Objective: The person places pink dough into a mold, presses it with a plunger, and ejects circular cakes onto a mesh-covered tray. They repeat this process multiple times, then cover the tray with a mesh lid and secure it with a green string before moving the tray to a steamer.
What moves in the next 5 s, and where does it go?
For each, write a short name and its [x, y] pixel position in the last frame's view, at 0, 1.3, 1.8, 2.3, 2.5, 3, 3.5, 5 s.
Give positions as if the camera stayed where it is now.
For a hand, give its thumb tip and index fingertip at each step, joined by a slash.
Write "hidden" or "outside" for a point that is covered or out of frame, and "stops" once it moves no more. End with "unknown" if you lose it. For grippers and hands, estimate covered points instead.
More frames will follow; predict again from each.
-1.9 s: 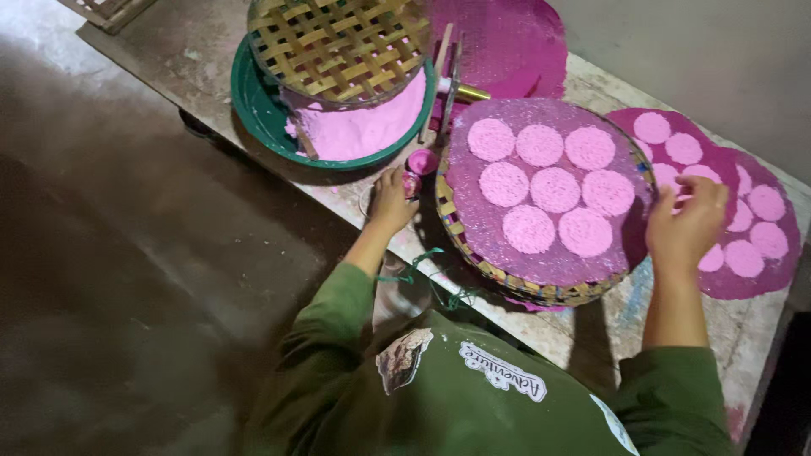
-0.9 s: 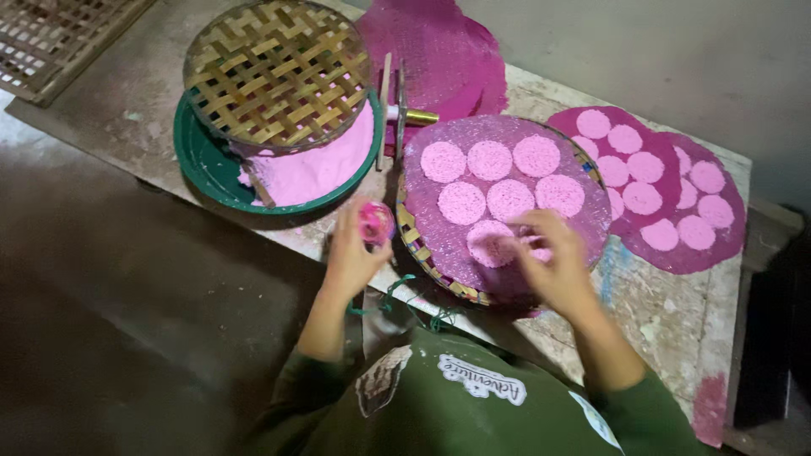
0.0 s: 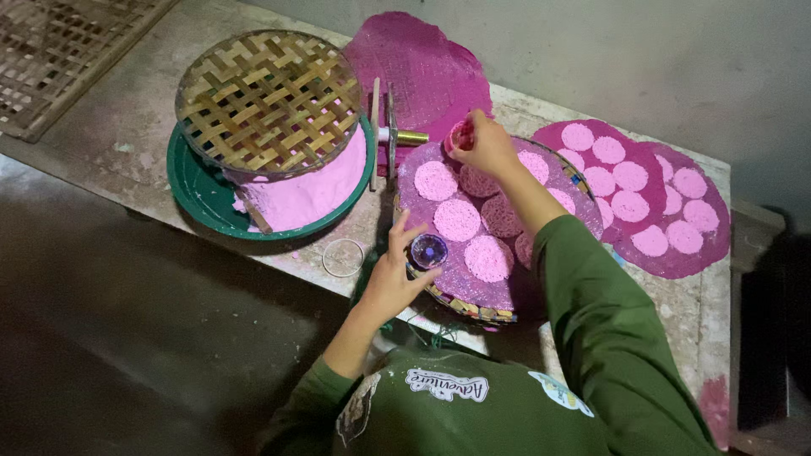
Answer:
light woven bamboo tray: [269, 101] [280, 96] [503, 190] [488, 218] [478, 217] [463, 218] [480, 304] [480, 304]
small dark red cup: [465, 137] [587, 237] hidden hidden hidden hidden hidden hidden
left hand: [438, 273]/[404, 210] [249, 131]/[224, 117] [386, 215]/[380, 186] [394, 240]/[377, 213] [386, 241]/[366, 215] [352, 238]/[345, 219] [513, 144]/[517, 113] [548, 134]/[544, 128]
right hand: [451, 152]/[467, 122] [622, 241]/[638, 214] [621, 212]/[631, 186] [592, 237]/[603, 218] [582, 238]/[593, 215] [594, 238]/[602, 217] [676, 224]/[670, 223] [662, 191]/[666, 187]

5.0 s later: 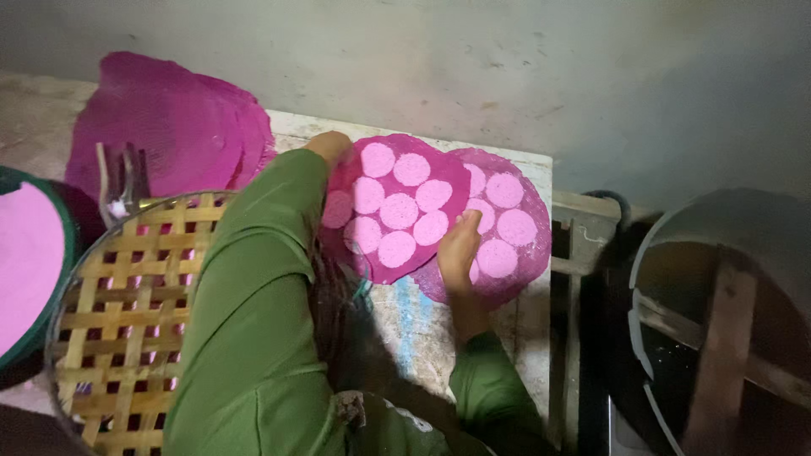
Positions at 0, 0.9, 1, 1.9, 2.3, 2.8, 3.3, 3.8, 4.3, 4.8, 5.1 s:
magenta mesh sheet with ten pink cakes: [395, 209] [348, 171] [260, 211] [180, 322] [180, 322] [180, 322] [180, 322] [180, 322] [180, 322] [180, 322] hidden
purple mesh sheet with nine pink cakes: [494, 225] [494, 225] [494, 225] [494, 225] [468, 230] [471, 297] [472, 373] [479, 385] [348, 422] [99, 358] [150, 331]
right hand: [461, 213]/[465, 207] [504, 115]/[502, 111] [423, 128]/[425, 127] [433, 266]/[440, 264] [435, 294]/[437, 291] [489, 381]/[496, 371] [563, 411]/[567, 404] [584, 387]/[586, 383] [582, 287]/[577, 286] [319, 226]/[320, 223] [346, 241]/[349, 240]

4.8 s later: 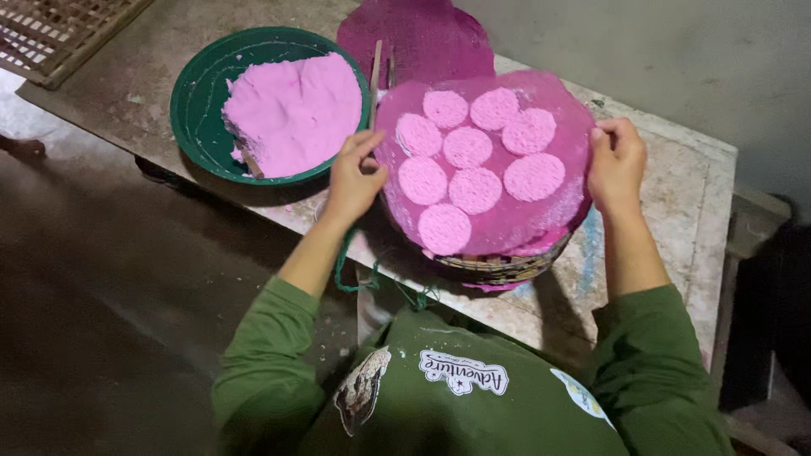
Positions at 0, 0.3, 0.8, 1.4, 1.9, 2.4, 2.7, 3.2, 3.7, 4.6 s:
purple mesh sheet with nine pink cakes: [482, 162] [478, 166] [483, 170] [487, 171] [487, 171] [487, 171] [487, 171] [503, 167] [506, 169] [524, 179]
thick green string loop: [341, 266] [341, 266] [337, 251] [307, 115] [318, 102] [323, 97] [317, 74] [335, 17] [364, 1] outside
thin green string loop: hidden hidden hidden hidden hidden hidden [613, 193] [633, 219] [639, 228] [691, 209]
left hand: [385, 167]/[385, 130] [366, 197]/[352, 171] [330, 256]/[337, 255] [272, 120]/[305, 91] [282, 120]/[326, 95] [287, 112]/[322, 92] [294, 93]/[326, 70] [314, 42]/[345, 28] [338, 24]/[367, 15] [358, 8]/[375, 11]
right hand: [597, 131]/[597, 131] [597, 156]/[598, 157] [600, 183]/[605, 181] [613, 173]/[574, 168] [572, 195]/[562, 200] [610, 158]/[608, 155] [602, 162]/[601, 172] [646, 175]/[640, 179] [661, 200]/[647, 193] [711, 189]/[714, 161]

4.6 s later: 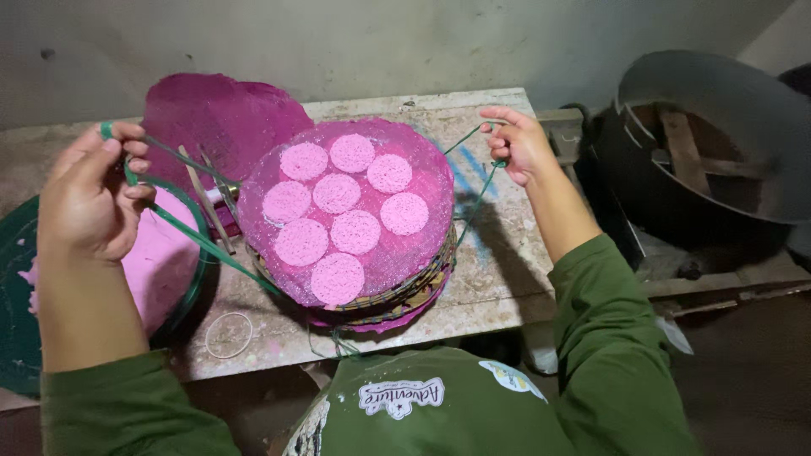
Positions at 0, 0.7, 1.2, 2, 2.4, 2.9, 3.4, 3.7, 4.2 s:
purple mesh sheet with nine pink cakes: [346, 209] [358, 199] [403, 194] [506, 196] [620, 107] [679, 66] [711, 104] [713, 113] [770, 110]
stack of woven bamboo trays: [355, 260] [366, 249] [399, 247] [489, 251] [588, 196] [650, 150] [709, 161] [718, 165] outside
thick green string loop: [114, 137] [105, 100] [168, 50] [331, 36] [478, 16] [582, 23] [648, 27] [653, 33] [604, 154]
thin green string loop: [492, 155] [499, 146] [571, 156] [745, 186] outside outside [773, 114] [757, 133] [782, 203]
left hand: [111, 141]/[131, 136] [110, 112]/[125, 115] [173, 72]/[187, 82] [318, 6]/[328, 22] outside unknown
right hand: [494, 134]/[485, 114] [501, 123]/[499, 101] [578, 124]/[579, 97] [794, 124]/[810, 93] outside outside [787, 62]/[783, 48] [769, 77]/[761, 67] outside

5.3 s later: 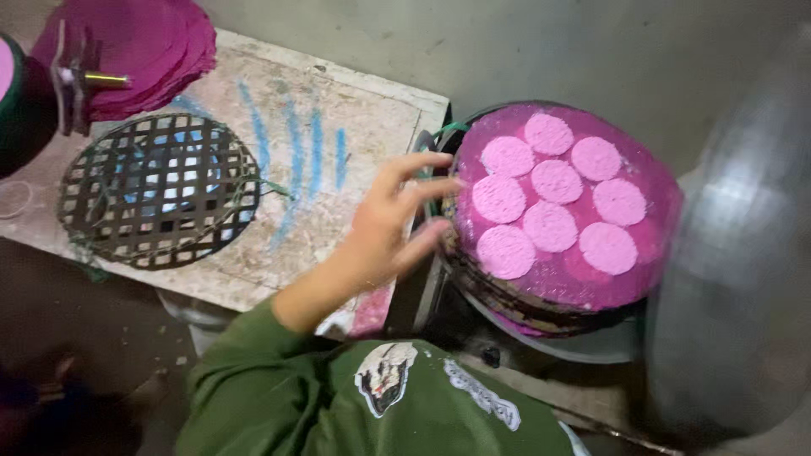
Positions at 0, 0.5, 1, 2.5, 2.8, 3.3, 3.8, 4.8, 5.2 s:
large metal lid: hidden [599, 242] [579, 233] hidden hidden hidden hidden hidden hidden
dark woven bamboo tray: [160, 190] [160, 190] [160, 190] [216, 199] [210, 182] [184, 169] stops
empty purple mesh sheet: hidden hidden hidden [178, 45] [178, 45] [176, 51] outside [174, 151] [174, 151]
wooden dough press with brass cylinder: [76, 79] [76, 79] [76, 79] [76, 79] [76, 79] [76, 79] [76, 79] [90, 82] [104, 81]
left hand: [439, 225]/[448, 191] [486, 296]/[498, 260] [484, 272]/[491, 240] [205, 209]/[205, 197] [238, 198]/[256, 199] [241, 109]/[238, 95] [215, 52]/[221, 38] [214, 136]/[168, 101] [197, 133]/[144, 88]

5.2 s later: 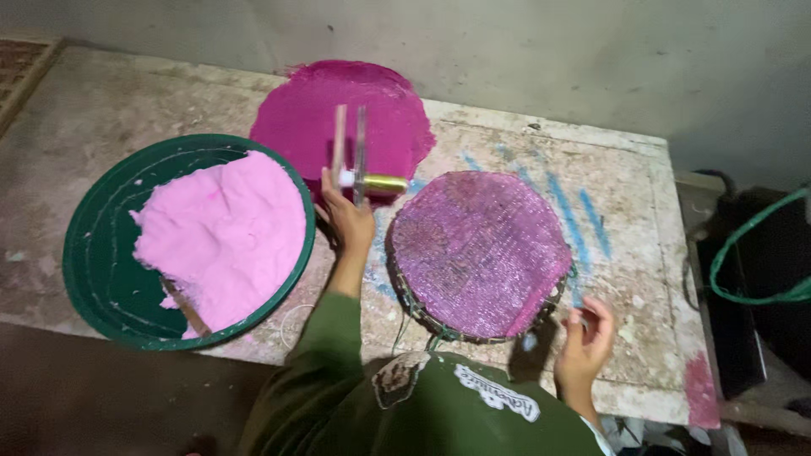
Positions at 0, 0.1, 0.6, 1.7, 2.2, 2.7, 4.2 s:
wooden dough press with brass cylinder: [357, 180] [404, 191] [490, 272] [587, 324] [539, 275] [512, 271] [419, 240]
thin white ring mold: [297, 324] [297, 324] [297, 324] [415, 252] [425, 266] [432, 286] [420, 274]
left hand: [366, 199]/[326, 165] [387, 206]/[378, 170] [428, 245]/[437, 229] [405, 270]/[409, 263] [398, 244]/[394, 237] [436, 316]/[430, 252] [361, 183]/[376, 202]
right hand: [575, 312]/[588, 298] [572, 297]/[585, 282] [519, 331]/[523, 305] [574, 367]/[563, 334] [536, 324]/[523, 316] [527, 331]/[521, 329] [463, 255]/[478, 271]

